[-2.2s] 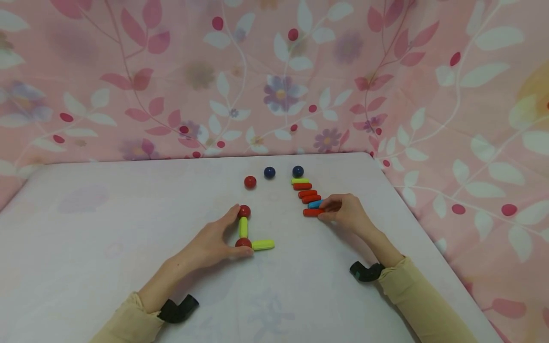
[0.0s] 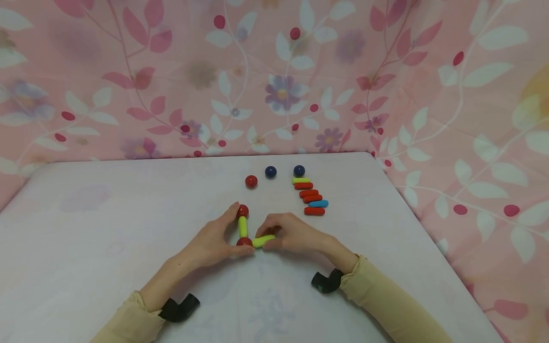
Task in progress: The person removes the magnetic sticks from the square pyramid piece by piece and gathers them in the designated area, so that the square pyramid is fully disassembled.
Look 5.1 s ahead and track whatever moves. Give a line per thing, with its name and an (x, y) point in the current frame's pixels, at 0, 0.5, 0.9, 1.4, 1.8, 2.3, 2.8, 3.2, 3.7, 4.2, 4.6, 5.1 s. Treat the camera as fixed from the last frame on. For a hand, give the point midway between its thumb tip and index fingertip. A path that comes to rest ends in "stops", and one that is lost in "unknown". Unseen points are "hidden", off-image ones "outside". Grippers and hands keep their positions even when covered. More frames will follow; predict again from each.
yellow-green magnetic stick: (264, 241) (263, 239) (263, 238) (264, 238) (266, 235) (286, 226) (319, 216) (325, 218) stops
right hand: (257, 245) (250, 246) (249, 246) (249, 245) (251, 243) (276, 230) (313, 217) (322, 220) (323, 220) (324, 218) (310, 202) (255, 202)

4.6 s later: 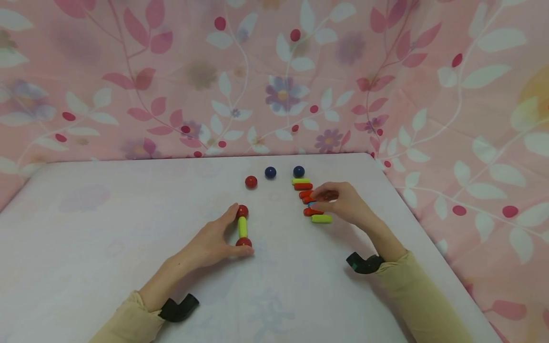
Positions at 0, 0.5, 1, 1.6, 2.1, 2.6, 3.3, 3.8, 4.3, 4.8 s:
yellow-green magnetic stick: (243, 228) (243, 228) (246, 229) (256, 229) (258, 225) stops
red magnetic ball: (243, 211) (243, 211) (248, 213) (271, 217) (275, 219) (274, 220) (277, 216) (274, 202) (268, 188) (266, 188)
red magnetic ball: (244, 244) (244, 244) (244, 246) (241, 240) (239, 228) stops
right hand: (310, 202) (255, 203) (246, 216) (263, 224) (267, 226) (264, 227) (267, 221) (268, 202) (261, 188) (259, 186)

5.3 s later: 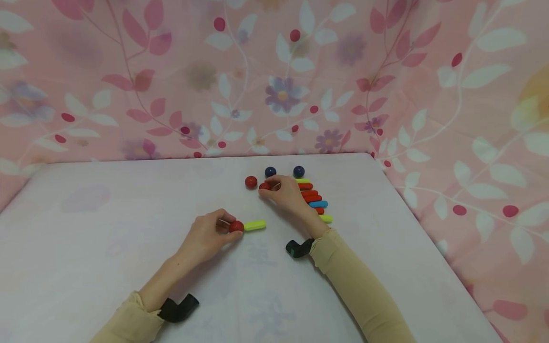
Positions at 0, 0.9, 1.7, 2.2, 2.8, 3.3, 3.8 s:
yellow-green magnetic stick: (255, 226) (256, 229) (255, 226) (255, 231) (255, 232) (256, 233) (277, 213)
right hand: (260, 187) (265, 182) (251, 227) (247, 234) (245, 236) (247, 236) (269, 213)

